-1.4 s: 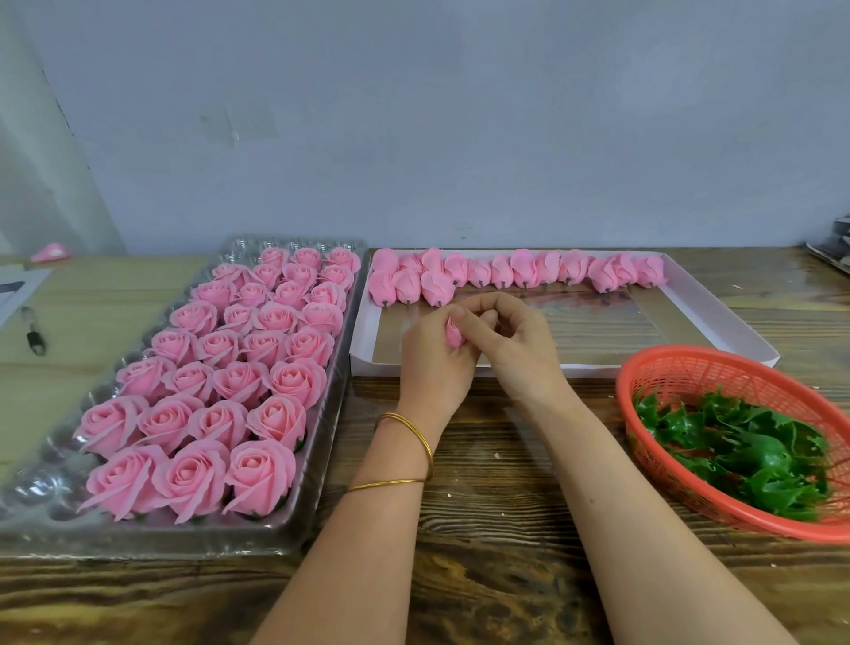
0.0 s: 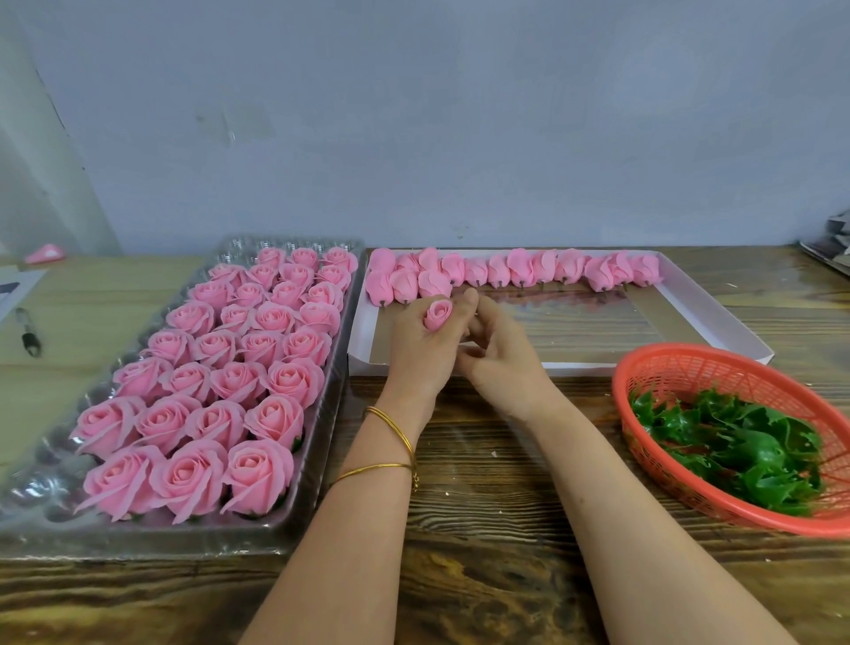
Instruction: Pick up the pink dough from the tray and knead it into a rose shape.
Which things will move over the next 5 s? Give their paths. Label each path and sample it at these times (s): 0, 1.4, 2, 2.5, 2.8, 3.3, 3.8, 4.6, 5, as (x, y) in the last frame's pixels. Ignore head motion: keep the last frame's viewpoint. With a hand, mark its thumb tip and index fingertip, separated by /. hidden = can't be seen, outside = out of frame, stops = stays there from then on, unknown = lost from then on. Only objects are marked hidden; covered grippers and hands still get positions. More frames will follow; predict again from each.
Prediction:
left hand: (475, 290)/(483, 322) (468, 286)/(489, 308) (459, 282)/(481, 310) (477, 298)/(484, 322) (463, 285)/(476, 315) (475, 290)/(489, 307) (461, 282)/(479, 319) (459, 279)/(472, 327) (474, 292)/(483, 316)
right hand: (447, 354)/(439, 317) (436, 346)/(444, 303) (434, 350)/(440, 304) (449, 356)/(446, 297) (438, 352)/(441, 300) (440, 351)/(449, 301) (429, 353)/(442, 299) (432, 355)/(442, 303) (444, 353)/(443, 302)

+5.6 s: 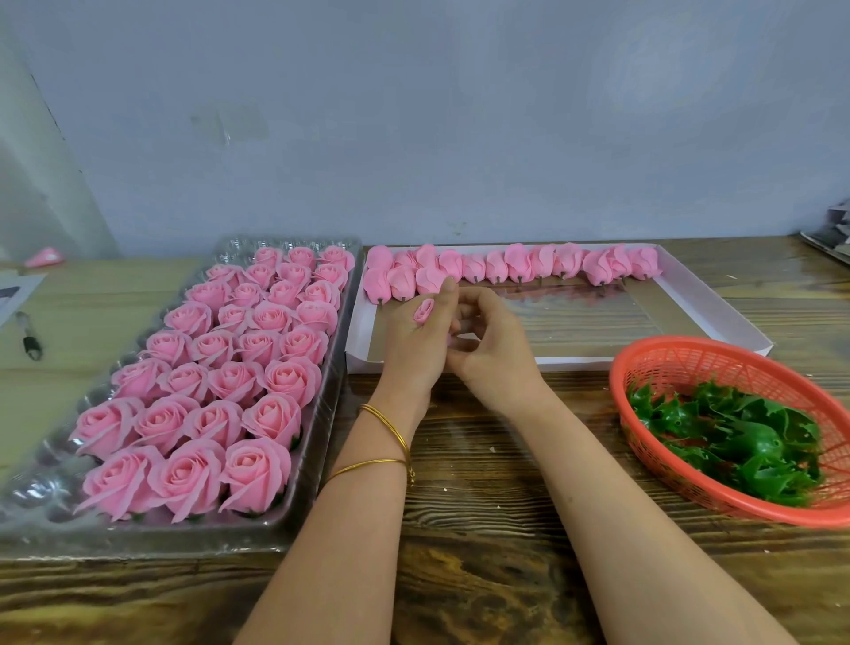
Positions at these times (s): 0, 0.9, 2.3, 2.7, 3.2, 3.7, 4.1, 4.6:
pink rose bud: (424, 313) (427, 312) (439, 326) (439, 325) (423, 312) stops
left hand: (454, 276)/(478, 304) (461, 283)/(475, 308) (472, 298)/(474, 330) (469, 296)/(480, 315) (442, 277)/(453, 320) (456, 276)/(462, 312) (462, 280)/(459, 324) (463, 274)/(472, 311)
right hand: (432, 348)/(439, 303) (433, 345)/(440, 301) (441, 311)/(444, 307) (439, 314)/(445, 308) (452, 330)/(443, 315) (435, 353)/(441, 329) (428, 348)/(420, 329) (434, 350)/(431, 325)

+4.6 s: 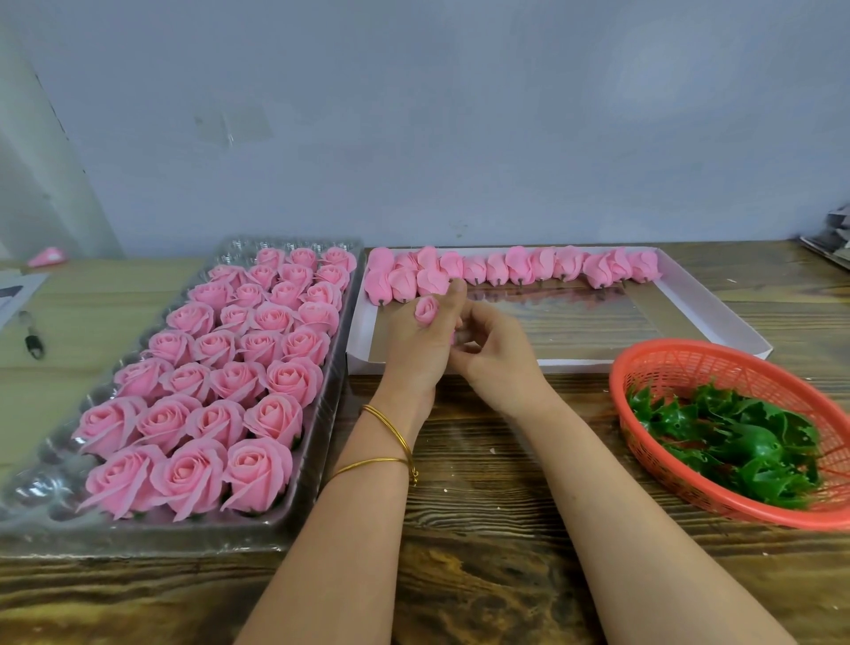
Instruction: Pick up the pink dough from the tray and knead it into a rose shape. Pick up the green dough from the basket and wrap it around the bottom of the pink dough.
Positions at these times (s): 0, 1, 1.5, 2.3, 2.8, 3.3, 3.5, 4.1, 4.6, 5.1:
pink rose bud: (426, 311) (424, 309) (435, 317) stops
left hand: (464, 276)/(473, 313) (463, 285)/(474, 306) (458, 294)/(461, 330) (470, 300)/(465, 338) (465, 301)/(454, 339) (460, 294)/(445, 339) stops
right hand: (435, 351)/(433, 327) (439, 349)/(426, 319) (450, 301)/(452, 309) (440, 315)/(447, 326) (438, 312)/(444, 324) (561, 269)/(551, 260) (641, 298)/(626, 302) (633, 421)/(647, 392) (644, 402)/(650, 393) (642, 378)/(646, 381)

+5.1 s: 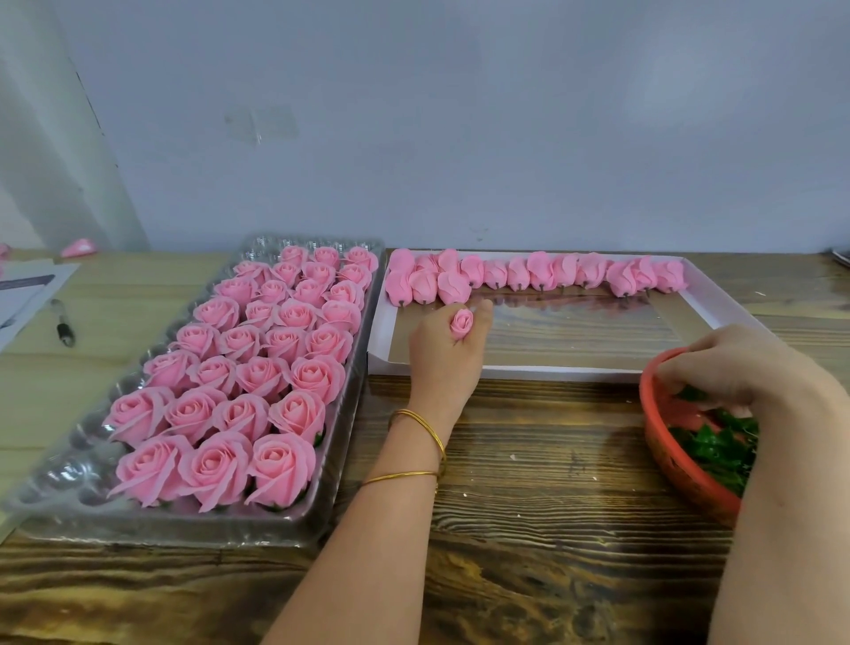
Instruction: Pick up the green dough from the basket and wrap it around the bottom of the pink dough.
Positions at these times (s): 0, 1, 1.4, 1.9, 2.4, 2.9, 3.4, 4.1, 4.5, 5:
pink rose bud: (461, 324) (461, 323) (460, 322) (454, 319) (449, 314) (442, 312) (448, 316) stops
green calyx piece: (692, 394) (650, 291) (527, 312) (494, 339) (485, 343) (478, 345) (474, 338) (472, 335) stops
left hand: (484, 299)/(474, 343) (483, 298)/(474, 341) (483, 295)/(477, 340) (473, 290)/(474, 337) (457, 275)/(487, 315) (440, 267)/(472, 305) (449, 275)/(480, 315) (452, 276)/(484, 311) (446, 272)/(481, 305) (456, 276)/(491, 294)
right hand: (668, 390)/(672, 394) (612, 296)/(625, 268) (499, 318)/(500, 290) (487, 355)/(468, 315) (473, 357)/(473, 310) (469, 359)/(471, 318) (460, 352)/(459, 307) (487, 332)/(464, 308) (475, 336)/(468, 318) (468, 346)/(471, 313)

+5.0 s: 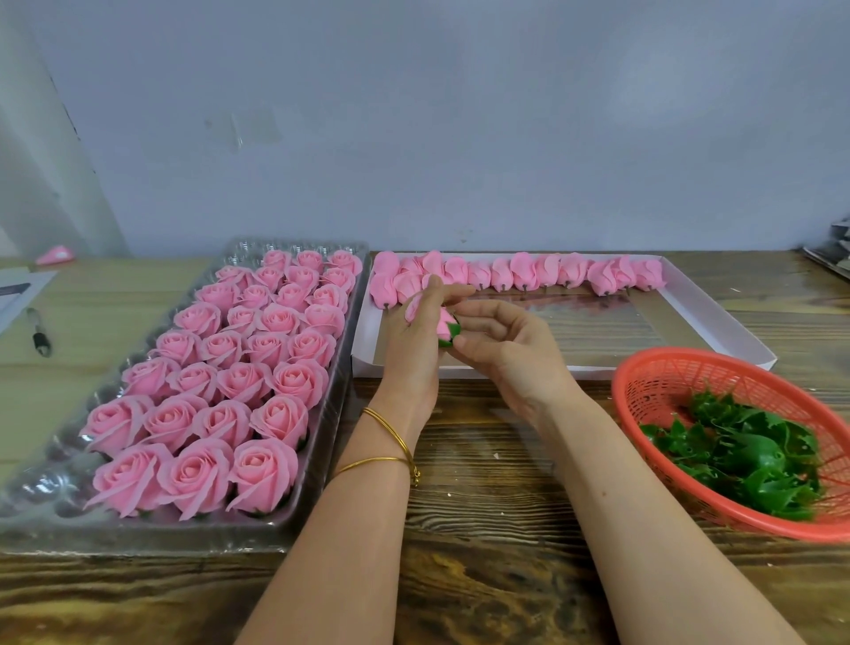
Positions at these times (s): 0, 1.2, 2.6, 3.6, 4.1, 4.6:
pink rose bud: (434, 319) (439, 321) (438, 323) (442, 326) (447, 328) (453, 307)
green calyx piece: (450, 335) (452, 338) (450, 343) (450, 349) (451, 356) (461, 347)
left hand: (437, 278)/(472, 295) (445, 277)/(483, 285) (456, 282)/(485, 316) (450, 277)/(490, 288) (468, 281)/(504, 299) (498, 302)/(483, 297)
right hand: (451, 348)/(453, 314) (452, 347)/(446, 326) (447, 352)/(442, 322) (460, 340)/(440, 327) (455, 351)/(440, 334) (457, 332)/(452, 316)

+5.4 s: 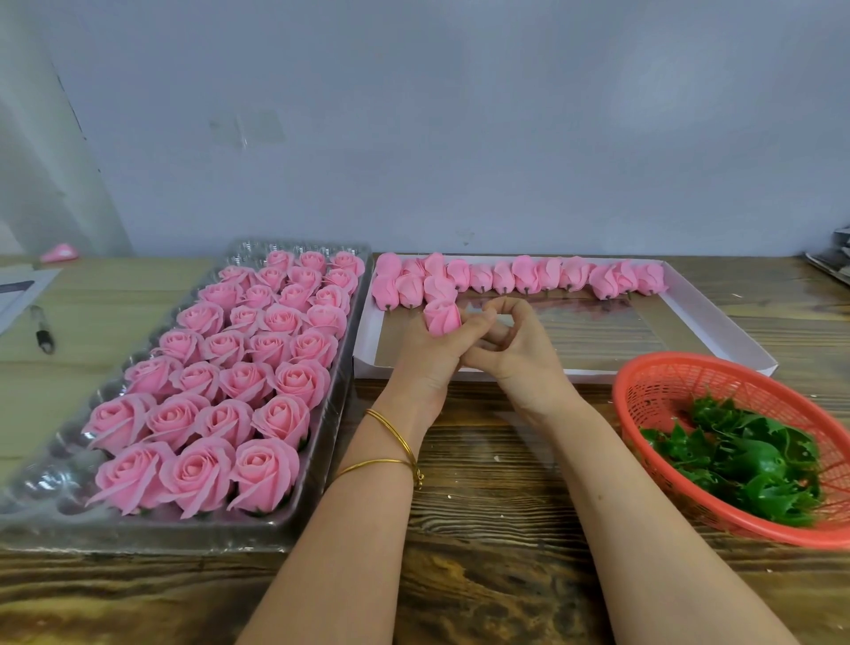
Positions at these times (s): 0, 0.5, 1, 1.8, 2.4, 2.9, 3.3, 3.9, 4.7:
pink rose bud: (442, 318) (441, 318) (463, 330) (468, 346) (468, 333) (466, 335) (472, 341) (469, 337) (465, 331)
left hand: (496, 317)/(488, 306) (487, 308)/(494, 304) (496, 318)/(497, 325) (493, 338)/(496, 353) (472, 327)/(482, 351) (476, 335)/(481, 356) (490, 339)/(487, 344) (483, 338)/(491, 350) (462, 321)/(473, 349)
right hand: (450, 357)/(478, 314) (454, 356)/(462, 311) (489, 299)/(480, 300) (453, 312)/(451, 349) (443, 321)/(448, 358) (436, 335)/(460, 364) (476, 295)/(462, 324) (457, 318)/(473, 353) (439, 321)/(431, 345)

